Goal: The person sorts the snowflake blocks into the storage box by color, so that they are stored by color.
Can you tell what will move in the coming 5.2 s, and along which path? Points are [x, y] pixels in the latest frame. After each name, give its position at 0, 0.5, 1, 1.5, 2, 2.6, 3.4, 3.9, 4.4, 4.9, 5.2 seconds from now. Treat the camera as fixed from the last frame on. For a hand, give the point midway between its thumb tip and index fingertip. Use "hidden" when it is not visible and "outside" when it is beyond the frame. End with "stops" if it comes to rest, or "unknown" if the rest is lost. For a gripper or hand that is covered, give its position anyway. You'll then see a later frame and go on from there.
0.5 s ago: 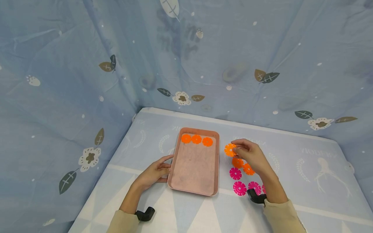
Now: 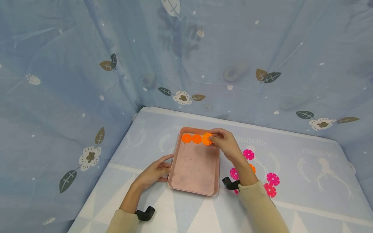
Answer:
orange snowflake block: [207, 138] [189, 141] [185, 149] stops
right hand: [207, 135] [189, 138] [184, 145] [185, 145] [196, 138] [218, 142] [241, 154] [249, 161] [251, 162] [251, 166] [250, 169]

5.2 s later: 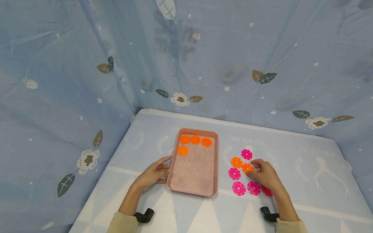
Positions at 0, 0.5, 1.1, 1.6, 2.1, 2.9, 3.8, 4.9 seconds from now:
orange snowflake block: [248, 169] [248, 168] [249, 169] [249, 170] [250, 170] [245, 167] [225, 153] [195, 141]
right hand: [248, 169] [248, 170] [250, 169] [252, 168] [253, 168] [246, 163] [226, 150] [195, 139]

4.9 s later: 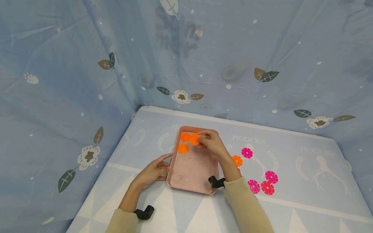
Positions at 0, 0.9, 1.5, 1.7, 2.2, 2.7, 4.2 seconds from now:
orange snowflake block: [196, 139] [195, 148] stops
right hand: [195, 137] [194, 144] [197, 141] [200, 138] [214, 138] [225, 143] [238, 161]

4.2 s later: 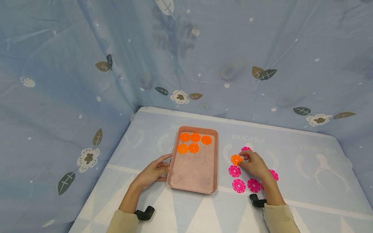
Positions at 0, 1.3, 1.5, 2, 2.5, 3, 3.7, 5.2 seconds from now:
orange snowflake block: [237, 160] [239, 160] [239, 160] [239, 158] [232, 151] [217, 141] [202, 143] [205, 150]
right hand: [238, 160] [242, 159] [243, 159] [242, 156] [235, 149] [219, 138] [203, 139] [223, 140]

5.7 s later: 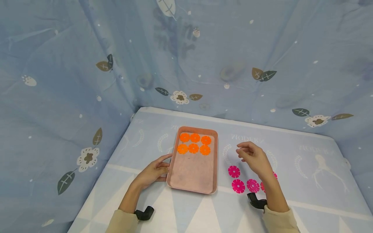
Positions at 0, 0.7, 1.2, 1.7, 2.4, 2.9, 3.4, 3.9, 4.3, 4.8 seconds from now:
pink snowflake block: [234, 172] [234, 172] [234, 172] [234, 171] [235, 171] [235, 169] [233, 158] [217, 148] [197, 145] [182, 152]
right hand: [236, 149] [238, 162] [234, 170] [233, 172] [236, 169] [237, 167] [234, 156] [217, 145] [197, 142] [182, 149]

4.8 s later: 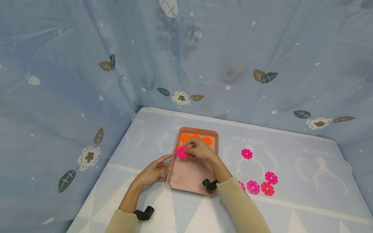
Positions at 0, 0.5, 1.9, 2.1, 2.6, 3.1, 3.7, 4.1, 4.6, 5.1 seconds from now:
pink snowflake block: [183, 153] [182, 160] stops
right hand: [183, 149] [181, 157] [212, 150] [220, 154] [235, 169] [237, 183] [239, 188] [239, 183] [238, 180] [238, 179]

